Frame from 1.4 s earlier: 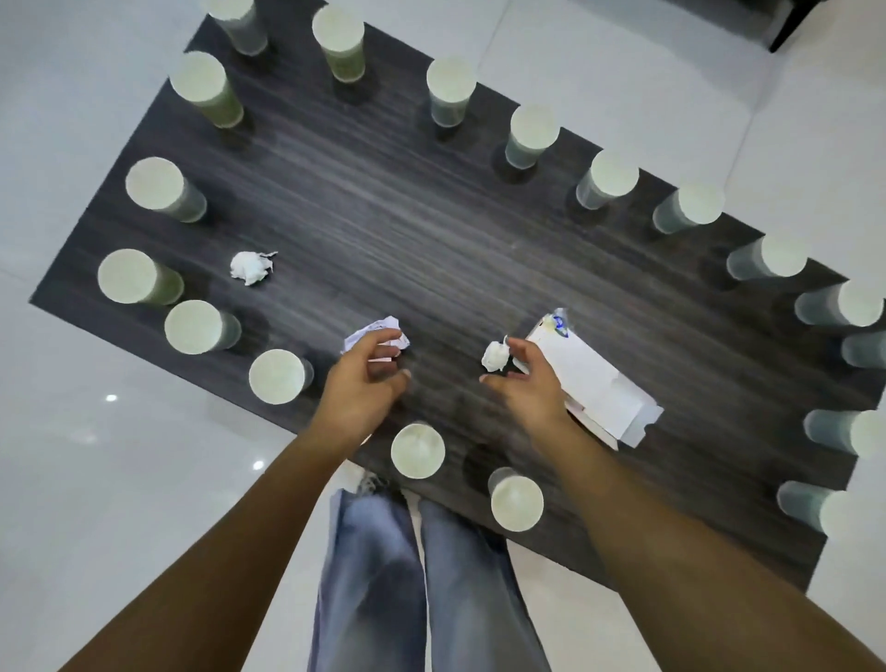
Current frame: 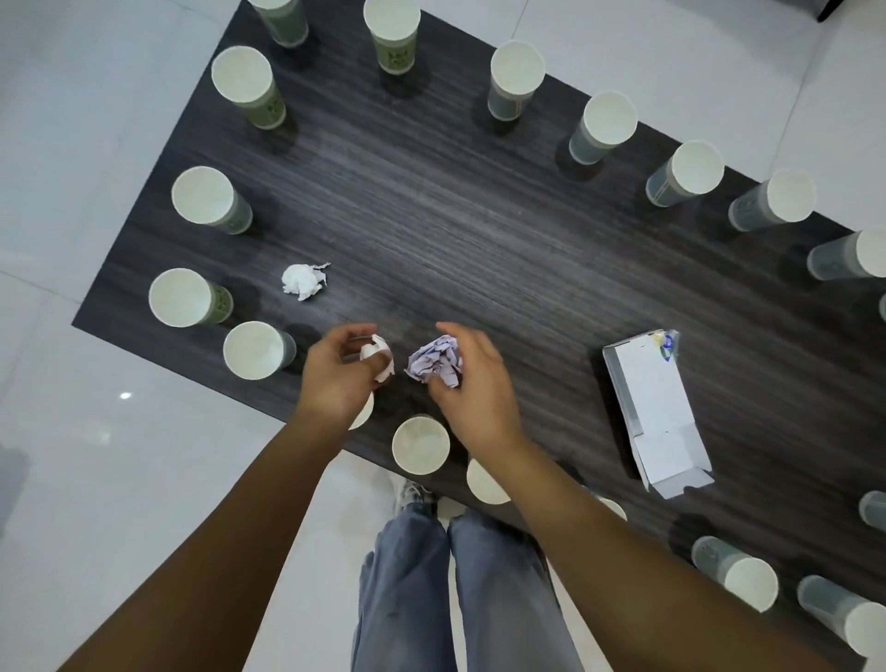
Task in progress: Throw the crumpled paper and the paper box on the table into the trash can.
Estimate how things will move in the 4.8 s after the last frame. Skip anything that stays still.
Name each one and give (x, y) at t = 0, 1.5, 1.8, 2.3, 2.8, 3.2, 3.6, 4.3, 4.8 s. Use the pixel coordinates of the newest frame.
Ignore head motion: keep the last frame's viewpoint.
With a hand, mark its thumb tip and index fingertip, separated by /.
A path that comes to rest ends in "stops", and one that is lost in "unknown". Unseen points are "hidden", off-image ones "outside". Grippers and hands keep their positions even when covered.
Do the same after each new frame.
purple-printed crumpled paper: (435, 360) (865, 604) outside hidden hidden hidden outside outside outside
small white crumpled paper: (378, 356) (737, 510) outside outside hidden hidden outside outside outside
left hand: (386, 350)/(379, 322) (750, 522)/(790, 476) outside outside unknown
right hand: (433, 374)/(437, 322) (816, 597)/(865, 542) outside unknown

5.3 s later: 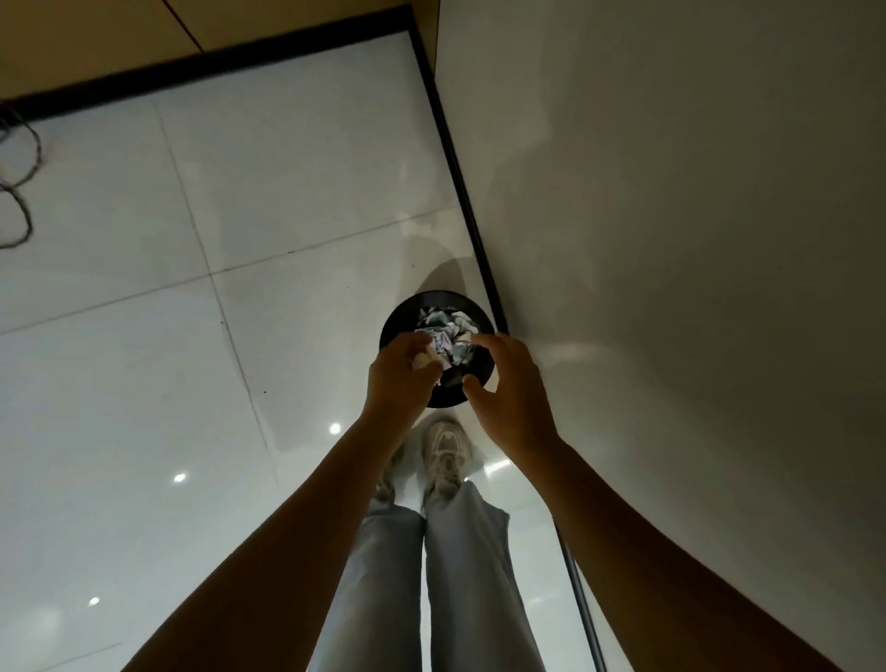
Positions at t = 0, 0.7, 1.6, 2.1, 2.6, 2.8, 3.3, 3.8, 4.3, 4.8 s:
left hand: (438, 365)/(430, 338) (57, 582)/(20, 524) unknown
right hand: (466, 372)/(473, 332) (153, 515)/(131, 421) unknown

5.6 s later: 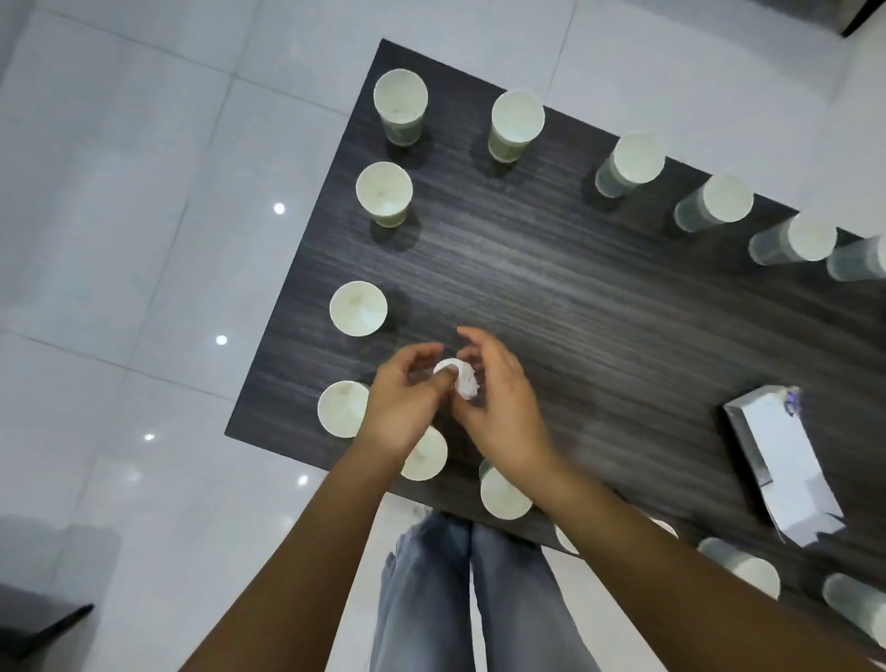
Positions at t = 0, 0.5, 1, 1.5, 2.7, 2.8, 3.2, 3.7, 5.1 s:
white crumpled paper ball: (457, 377) (569, 411) (716, 480) (723, 486) outside outside outside outside outside
white paper box: (785, 463) (785, 463) (781, 448) (758, 442) outside outside outside outside outside
left hand: (452, 366)/(446, 346) (594, 408)/(603, 390) (746, 481)/(772, 471) (750, 483)/(772, 473) outside outside outside outside outside
right hand: (449, 391)/(455, 330) (608, 433)/(656, 364) (783, 494)/(839, 447) (759, 481)/(793, 431) outside outside outside outside outside

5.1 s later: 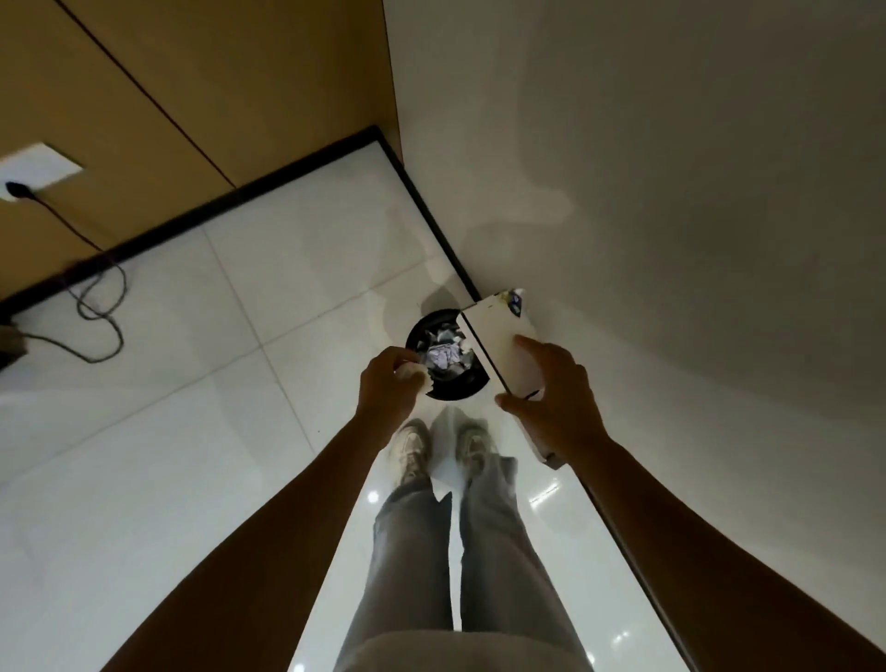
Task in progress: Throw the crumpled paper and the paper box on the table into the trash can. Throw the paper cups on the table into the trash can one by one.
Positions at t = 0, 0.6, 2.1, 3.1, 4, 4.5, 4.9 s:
white crumpled paper ball: (414, 376) (447, 349) hidden hidden hidden hidden hidden
white paper box: (515, 371) (495, 366) (448, 352) stops
left hand: (420, 377)/(420, 362) (436, 353)/(429, 343) (313, 415)/(299, 399) unknown
right hand: (494, 394)/(523, 337) (482, 380)/(497, 341) (390, 393)/(367, 349) unknown

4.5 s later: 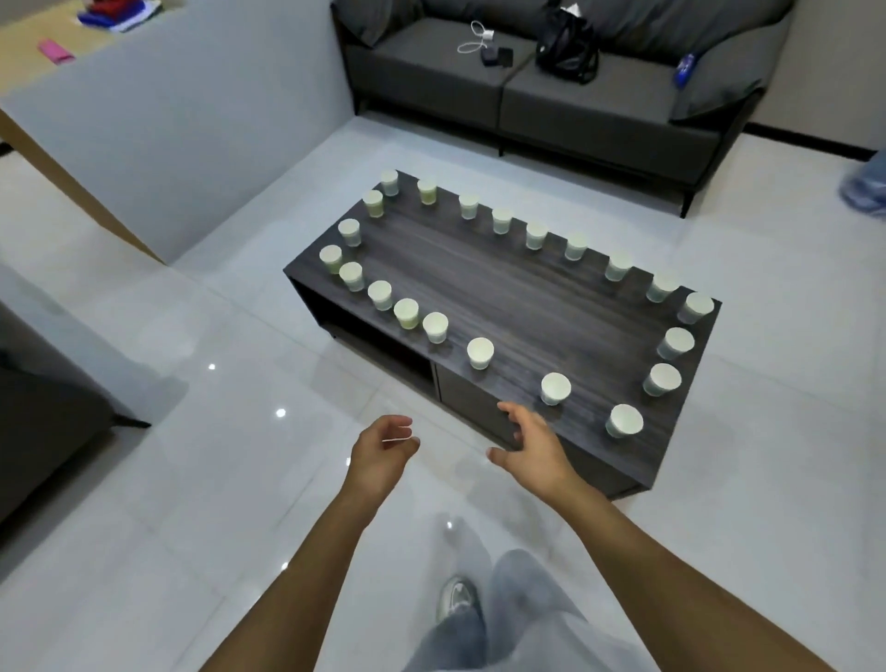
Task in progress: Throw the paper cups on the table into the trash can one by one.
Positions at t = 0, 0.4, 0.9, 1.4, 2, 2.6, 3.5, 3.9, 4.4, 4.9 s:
paper cup: (436, 327) (436, 327) (436, 327) (438, 326) (454, 324) (564, 426) outside hidden hidden hidden
paper cup: (479, 353) (479, 353) (479, 353) (477, 353) (485, 339) (579, 469) outside hidden hidden hidden
left hand: (415, 439)/(414, 424) (423, 339)/(423, 330) (433, 308)/(435, 302) (442, 338)/(454, 317) (453, 326)/(467, 310) (552, 430)/(587, 427) outside unknown
right hand: (486, 450)/(498, 404) (480, 352)/(491, 328) (477, 337)/(487, 321) (468, 358)/(477, 333) (476, 339)/(495, 326) (565, 462)/(608, 456) outside unknown

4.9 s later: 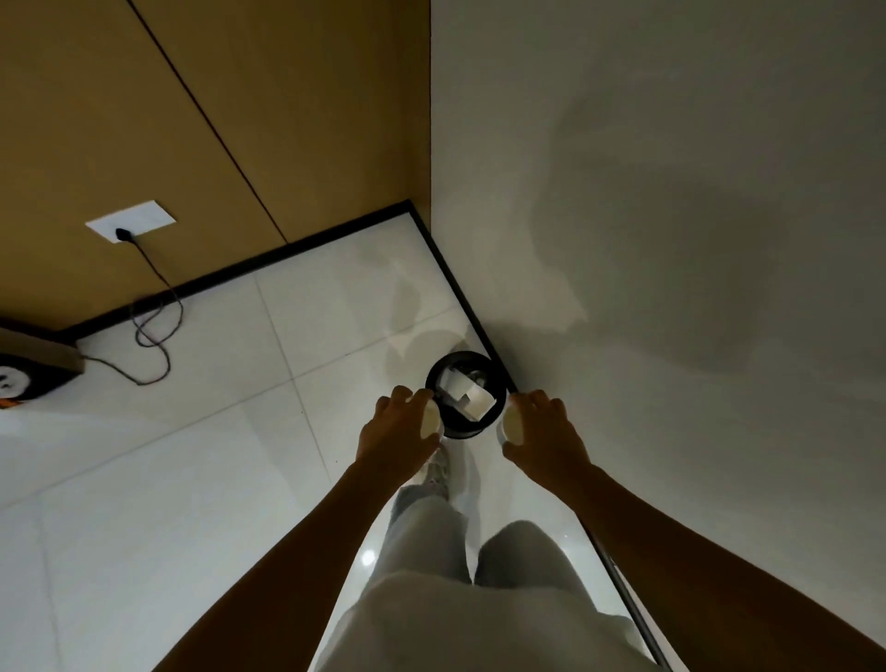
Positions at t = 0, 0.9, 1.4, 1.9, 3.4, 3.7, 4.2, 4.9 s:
paper cup: (428, 420) (452, 367) (447, 368) hidden hidden hidden hidden hidden
paper cup: (512, 423) (472, 359) (465, 361) (438, 350) hidden hidden hidden hidden
left hand: (441, 431)/(427, 388) (460, 373)/(446, 355) (453, 379)/(438, 363) (415, 396)/(392, 380) unknown
right hand: (499, 441)/(512, 392) (468, 367)/(464, 342) (467, 370)/(460, 342) (436, 352)/(416, 327) unknown

